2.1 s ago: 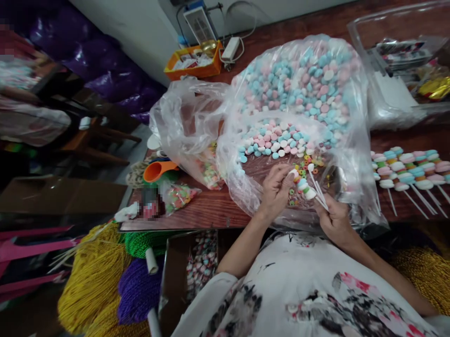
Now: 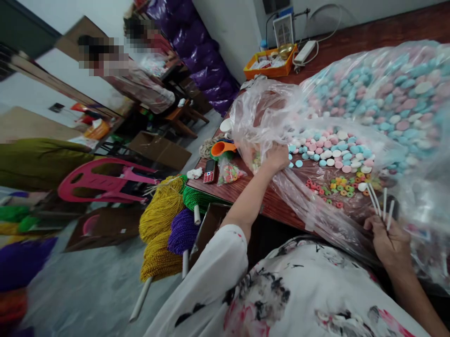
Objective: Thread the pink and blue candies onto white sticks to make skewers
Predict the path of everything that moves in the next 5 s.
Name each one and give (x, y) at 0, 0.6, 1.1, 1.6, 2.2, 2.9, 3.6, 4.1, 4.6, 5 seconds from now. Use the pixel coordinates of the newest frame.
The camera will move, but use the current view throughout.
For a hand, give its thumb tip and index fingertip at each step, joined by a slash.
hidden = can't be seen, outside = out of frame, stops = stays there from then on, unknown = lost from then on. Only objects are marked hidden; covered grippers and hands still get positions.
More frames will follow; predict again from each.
large clear plastic bag of candies: (366, 145) (362, 143) (351, 136) (362, 146) (362, 150) (363, 147) (369, 151) (367, 151) (371, 146) (372, 145)
bunch of white sticks: (382, 207) (374, 205) (389, 212) (377, 207) (379, 206) (378, 206) hidden hidden (391, 212) (394, 209)
left hand: (285, 157)/(286, 149) (284, 166)/(280, 146) (418, 141)/(434, 116) (249, 171)/(252, 170) (290, 167)/(295, 160) (275, 181)/(272, 172) (295, 162)/(296, 147) (311, 210)/(310, 210) (310, 188)/(316, 189) (312, 196)/(311, 200)
right hand: (372, 217)/(365, 217) (368, 220)/(365, 227) (372, 218)/(369, 215) (368, 220)/(365, 226) stops

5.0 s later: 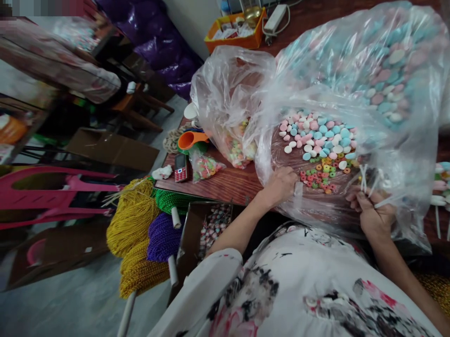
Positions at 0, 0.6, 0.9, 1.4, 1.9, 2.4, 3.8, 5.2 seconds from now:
bunch of white sticks: (371, 183) (357, 187) (377, 189) (364, 180) (385, 193) (363, 180) (363, 183) (344, 199)
round blue candy: hidden hidden hidden hidden hidden hidden (289, 156) (316, 168)
left hand: (296, 182)/(296, 185) (302, 191)/(306, 192) (297, 189)/(303, 187) (318, 187)/(318, 185) (316, 168)/(318, 169) (320, 176)/(325, 175) (284, 160)/(290, 157) (319, 174)/(316, 167)
right hand: (354, 192)/(349, 190) (349, 197)/(345, 194) (362, 195)/(359, 193) (353, 191)/(348, 189) (366, 191)/(360, 191) (353, 192)/(349, 189) (351, 194)/(347, 189) (335, 209)/(328, 195)

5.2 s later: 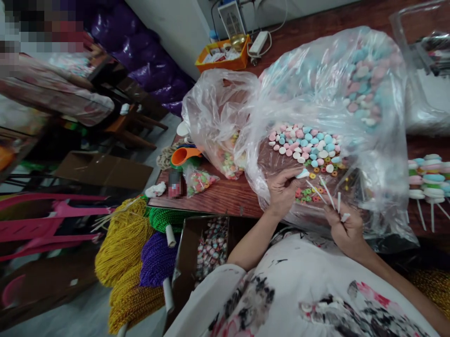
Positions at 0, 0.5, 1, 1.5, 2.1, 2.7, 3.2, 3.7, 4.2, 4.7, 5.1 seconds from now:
bunch of white sticks: (333, 200) (345, 198) (344, 194) (343, 197) (339, 203) (347, 196) (349, 189) (349, 192) (347, 194) (337, 201) (328, 206)
white skewer stick: (317, 192) (320, 182) (326, 185) (323, 188) (325, 190) (324, 187) (328, 181) (329, 183) (326, 183) (318, 186) (319, 188)
round blue candy: (303, 173) (332, 194) (334, 190) (331, 194) (331, 194) (334, 194) (337, 189) (337, 190) (335, 191) (328, 193) (328, 196)
yellow candy ring: hidden hidden hidden (309, 177) (315, 179) (330, 191) (332, 185) (332, 186) (329, 187) (321, 189) (320, 192)
round white candy: hidden hidden hidden hidden hidden hidden hidden (301, 162) (300, 160) (302, 169) (304, 172)
left hand: (307, 179)/(303, 173) (328, 198)/(333, 194) (311, 179)/(315, 180) (313, 181)/(310, 179) (314, 183)/(315, 171) (336, 187)/(331, 190) (293, 154)/(298, 151) (301, 164)/(302, 163) (304, 162)/(306, 155) (305, 173)/(300, 165) (307, 177)/(304, 172)
right hand: (326, 211)/(318, 198) (329, 208)/(321, 201) (342, 202)/(336, 201) (340, 207)/(332, 206) (342, 212)/(330, 204) (336, 205)/(332, 208) (339, 202)/(336, 203) (339, 202)/(335, 203) (338, 203)/(333, 202) (337, 208)/(327, 203) (341, 210)/(329, 205)

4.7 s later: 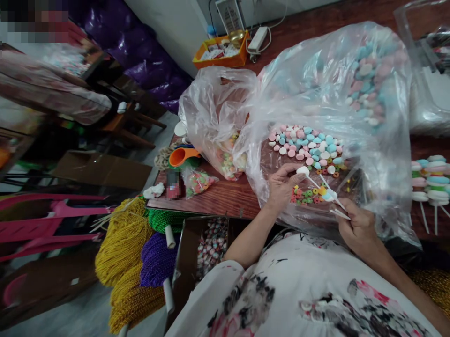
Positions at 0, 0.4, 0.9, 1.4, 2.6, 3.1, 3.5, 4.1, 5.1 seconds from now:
bunch of white sticks: (338, 204) (329, 209) (351, 204) (352, 203) (368, 194) (368, 194) (358, 198) (343, 204) (352, 202)
white skewer stick: (319, 188) (320, 190) (327, 194) (328, 192) (349, 185) (348, 186) (340, 190) (327, 197) (332, 197)
round blue candy: (330, 196) (330, 199) (338, 201) (336, 200) (352, 190) (352, 190) (345, 195) (334, 202) (336, 202)
yellow candy ring: (323, 191) (321, 194) (328, 195) (328, 193) (348, 184) (347, 185) (340, 190) (328, 198) (332, 198)
round white candy: (303, 171) (305, 174) (313, 180) (318, 180) (343, 176) (343, 177) (334, 183) (320, 193) (329, 192)
orange candy ring: hidden hidden hidden hidden hidden hidden hidden (310, 180) (326, 189)
left hand: (306, 175)/(301, 167) (308, 179)/(305, 174) (312, 187)/(312, 180) (319, 187)/(317, 181) (313, 183)/(312, 183) (314, 173)/(313, 175) (309, 182)/(316, 180) (312, 184)/(308, 179) (330, 192)/(331, 189)
right hand: (338, 211)/(329, 206) (343, 213)/(330, 207) (345, 215)/(337, 213) (339, 215)/(332, 209) (352, 199)/(349, 200) (351, 200)/(348, 201) unknown

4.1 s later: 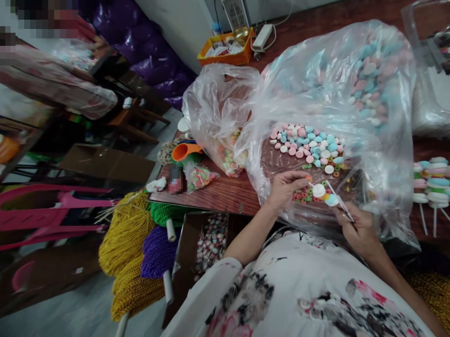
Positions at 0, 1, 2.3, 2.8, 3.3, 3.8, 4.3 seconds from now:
bunch of white sticks: (340, 202) (350, 200) (357, 195) (351, 195) (341, 198) (347, 199) (345, 202)
white skewer stick: (325, 196) (330, 195) (336, 188) (332, 188) (325, 189) (325, 191) (322, 194)
round blue candy: (332, 200) (334, 200) (341, 193) (337, 193) (331, 194) (331, 197) (329, 199)
yellow candy ring: (326, 197) (330, 196) (337, 189) (332, 189) (325, 189) (325, 191) (323, 195)
round white candy: (319, 191) (327, 191) (333, 183) (328, 182) (320, 183) (319, 185) (318, 188)
orange candy ring: (309, 178) (324, 187) (330, 178) (325, 179) (315, 180) (315, 181) (313, 183)
round pale pink candy: hidden hidden hidden (285, 143) (305, 167) (307, 169) (308, 174)
left hand: (310, 182)/(307, 176) (328, 190)/(329, 188) (282, 157)/(285, 154) (284, 150)/(286, 151) (307, 169)/(301, 164) (311, 175)/(305, 166) (309, 181)/(308, 175)
right hand: (338, 212)/(332, 214) (334, 210)/(331, 213) (342, 203)/(338, 202) (338, 206)/(336, 208) (335, 207)/(330, 207) (334, 211)/(329, 209) (331, 214)/(325, 212)

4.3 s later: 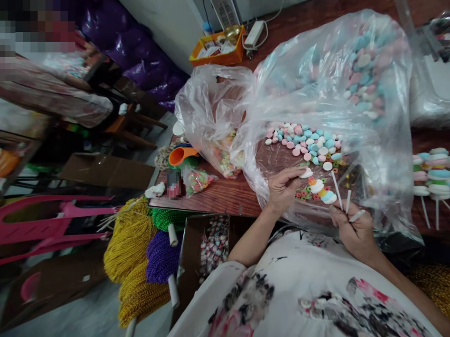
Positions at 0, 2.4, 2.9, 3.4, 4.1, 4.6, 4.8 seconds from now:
bunch of white sticks: (345, 199) hidden (353, 182) (345, 189) (334, 200) (331, 198) (328, 198)
round pink candy: hidden hidden (290, 150) (300, 156) (300, 175) (304, 178) (306, 178)
left hand: (307, 180)/(306, 174) (294, 153)/(296, 155) (291, 154)/(291, 155) (302, 158)/(299, 154) (303, 181)/(299, 168) (308, 184)/(304, 173) (309, 185)/(308, 176)

